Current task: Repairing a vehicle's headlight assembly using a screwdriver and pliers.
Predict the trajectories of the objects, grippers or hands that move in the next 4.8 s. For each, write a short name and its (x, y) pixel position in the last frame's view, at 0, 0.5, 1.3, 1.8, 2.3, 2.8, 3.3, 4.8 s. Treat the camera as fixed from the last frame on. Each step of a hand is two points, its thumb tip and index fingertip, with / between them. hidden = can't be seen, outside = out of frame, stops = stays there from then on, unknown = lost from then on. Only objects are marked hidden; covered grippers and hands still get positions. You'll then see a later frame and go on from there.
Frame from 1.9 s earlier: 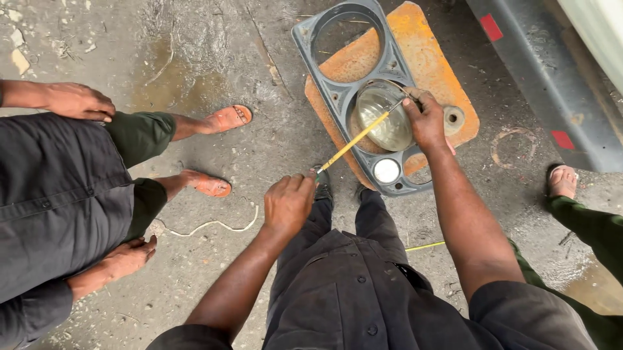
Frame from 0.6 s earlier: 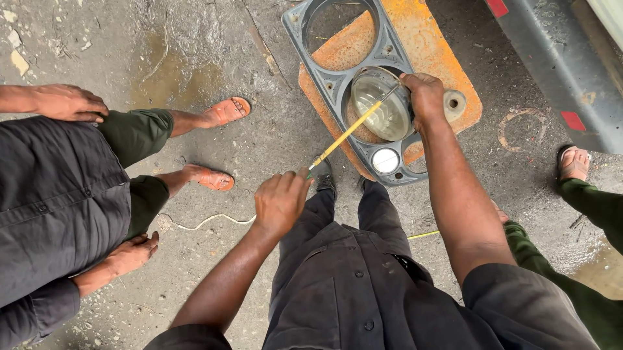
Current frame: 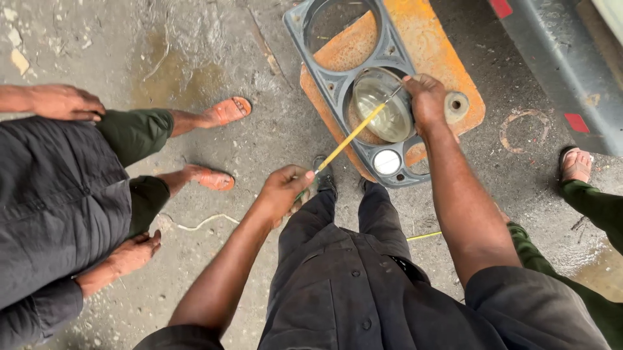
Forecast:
yellow screwdriver with green handle: (343, 146) (316, 147) (473, 14) (438, 30) (397, 35) (382, 35) (361, 30) (350, 141)
pliers with pink handles: (448, 136) (448, 136) (448, 136) (448, 136) (433, 91) (445, 106) (409, 140) (448, 112)
round glass headlight: (383, 106) (362, 103) (388, 85) (375, 94) (373, 107) (372, 104) (371, 110) (391, 99)
left hand: (311, 173)/(310, 178) (287, 178)/(282, 172) (430, 63)/(425, 46) (412, 58)/(404, 47) (369, 87)/(357, 75) (364, 90)/(354, 80) (363, 82)/(350, 75) (330, 168)/(325, 155)
right hand: (406, 78)/(403, 85) (385, 102)/(382, 97) (429, 121)/(427, 94) (441, 129)/(441, 100) (430, 126)/(431, 100) (461, 138)/(460, 131) (410, 163)/(414, 177) (482, 133)/(469, 126)

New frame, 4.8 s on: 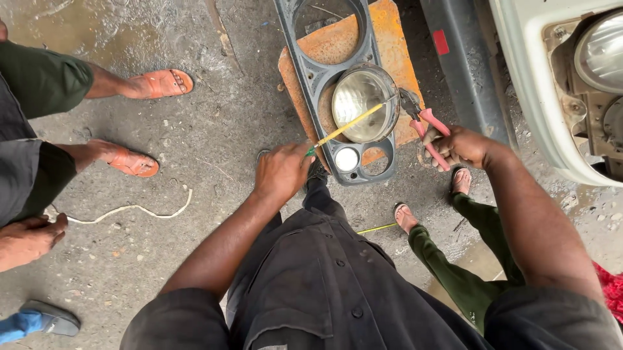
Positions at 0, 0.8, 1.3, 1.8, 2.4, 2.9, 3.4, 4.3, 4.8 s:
yellow screwdriver with green handle: (336, 133) (343, 134) (342, 141) (340, 123) (335, 111) (328, 127) (335, 131) (350, 135) (342, 129)
pliers with pink handles: (424, 122) (414, 125) (417, 125) (417, 130) (420, 131) (415, 134) (417, 139) (422, 149) (423, 149)
round glass headlight: (364, 105) (367, 110) (371, 110) (372, 112) (375, 113) (374, 117) (379, 121) (384, 127) (384, 126)
left hand: (311, 157)/(307, 143) (320, 157)/(310, 151) (321, 168)/(309, 153) (297, 138)/(313, 122) (315, 123)/(299, 119) (309, 131)/(296, 147) (308, 145)/(287, 147) (318, 147)/(298, 152) (317, 145)/(299, 140)
right hand: (436, 148)/(425, 141) (427, 160)/(414, 127) (428, 157)/(414, 129) (430, 159)/(416, 128) (430, 163)/(414, 130) (428, 165)/(410, 133) (428, 169)/(411, 135) (432, 182)/(418, 147) (432, 182)/(418, 147)

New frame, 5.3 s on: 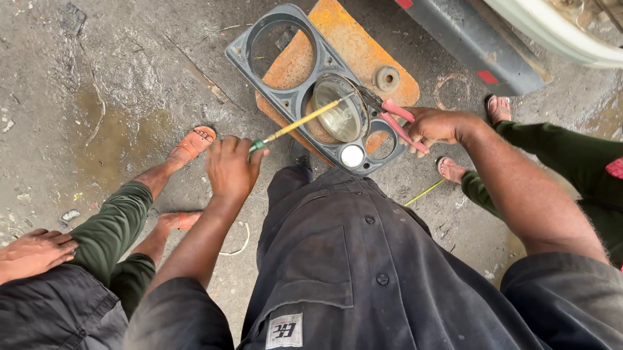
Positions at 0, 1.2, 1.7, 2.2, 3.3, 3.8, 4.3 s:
yellow screwdriver with green handle: (292, 126) (297, 133) (291, 132) (286, 126) (289, 141) (294, 142) (296, 139)
left hand: (271, 154)/(251, 150) (271, 160)/(257, 166) (270, 165)/(248, 159) (264, 154)/(244, 149) (261, 153)/(252, 171) (271, 159)/(259, 171) (271, 171)/(252, 170)

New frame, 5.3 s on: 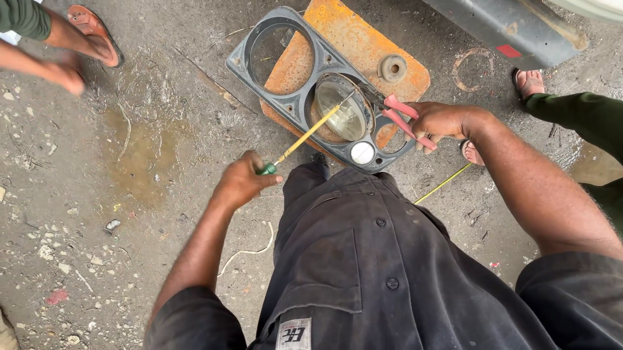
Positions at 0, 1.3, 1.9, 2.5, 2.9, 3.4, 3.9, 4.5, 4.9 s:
yellow screwdriver with green handle: (304, 138) (361, 47) (355, 40) (343, 45) (358, 17) (352, 3) (281, 69) (271, 97) (290, 43)
pliers with pink handles: (393, 109) (387, 108) (387, 80) (391, 80) (379, 108) (385, 117) (379, 82) (382, 58) (369, 101)
round glass headlight: (343, 108) (342, 105) (340, 99) (335, 96) (332, 97) (330, 90) (329, 95) (334, 100) (328, 107)
left hand: (282, 177)/(266, 174) (350, 92)/(339, 81) (345, 87)/(338, 84) (339, 86)/(330, 80) (336, 49)/(333, 42) (331, 29)/(326, 18) (297, 97)/(290, 99) (303, 108)/(296, 108) (312, 91)/(299, 75)
right hand: (418, 141)/(393, 112) (407, 135)/(390, 111) (396, 102)/(395, 76) (404, 107)/(405, 91) (397, 131)/(389, 114) (401, 141)/(391, 122) (375, 118)/(372, 91) (376, 89)/(374, 83) (365, 134)/(371, 131)

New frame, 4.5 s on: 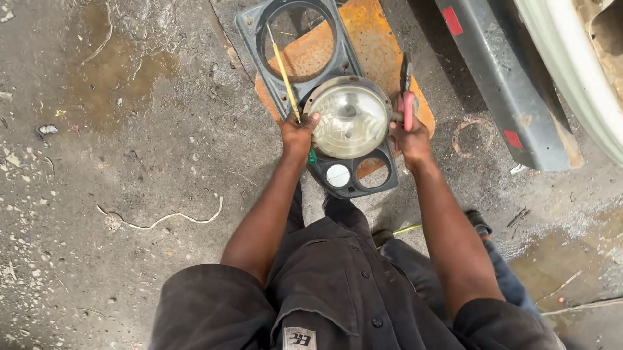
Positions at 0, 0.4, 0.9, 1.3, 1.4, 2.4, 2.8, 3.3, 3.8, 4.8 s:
yellow screwdriver with green handle: (289, 89) (332, 51) (366, 65) (367, 66) (366, 67) (312, 184) (314, 185) (311, 185) (311, 185) (313, 176)
pliers with pink handles: (406, 98) (378, 131) (388, 164) (392, 163) (391, 161) (400, 149) stops
round glass headlight: (348, 118) (341, 123) (339, 126) (339, 127) (338, 128) (337, 126) (340, 130) (344, 133) (343, 129) (344, 126)
left hand: (317, 114)/(309, 110) (335, 107)/(327, 84) (342, 117)/(342, 87) (342, 118)/(342, 84) (342, 118)/(341, 86) (291, 220)/(286, 200) (292, 219)/(285, 202) (281, 216)/(281, 202) (289, 215)/(284, 201) (292, 208)/(282, 192)
right hand: (389, 124)/(389, 117) (362, 159)/(368, 158) (397, 196)/(388, 171) (402, 200)/(393, 183) (403, 198)/(396, 183) (419, 185)/(403, 157) (414, 183)/(411, 154) (421, 190)/(408, 156) (424, 186)/(409, 155) (421, 189)/(405, 160)

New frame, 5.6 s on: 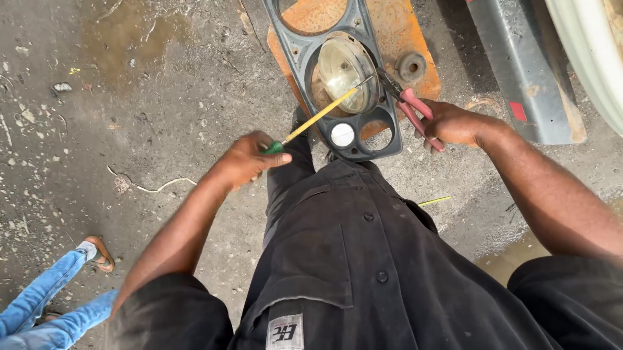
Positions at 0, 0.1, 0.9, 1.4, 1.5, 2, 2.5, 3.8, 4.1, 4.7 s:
yellow screwdriver with green handle: (311, 122) (303, 108) (306, 121) (301, 119) (297, 133) (303, 138) (306, 138) (305, 132) (301, 130) (314, 149)
pliers with pink handles: (408, 101) (405, 102) (402, 108) (397, 111) (397, 110) (400, 112) (403, 114) (404, 108) (403, 113) (410, 123)
round glass headlight: (348, 74) (347, 73) (349, 77) (346, 81) (346, 81) (347, 81) (349, 84) (349, 77) (347, 87) (355, 90)
left hand: (282, 147)/(275, 155) (276, 139)/(255, 132) (275, 152)/(261, 153) (269, 151)/(249, 142) (266, 155)/(254, 159) (275, 156)/(268, 175) (280, 161)/(277, 178) (272, 152)/(271, 167) (284, 159)/(267, 161) (285, 159)/(273, 166)
right hand: (427, 140)/(407, 110) (424, 139)/(407, 104) (423, 146)/(402, 106) (415, 145)/(396, 110) (412, 143)/(398, 114) (413, 146)/(403, 127) (421, 152)/(404, 117) (423, 150)/(413, 123) (427, 151)/(411, 117) (427, 158)/(412, 141)

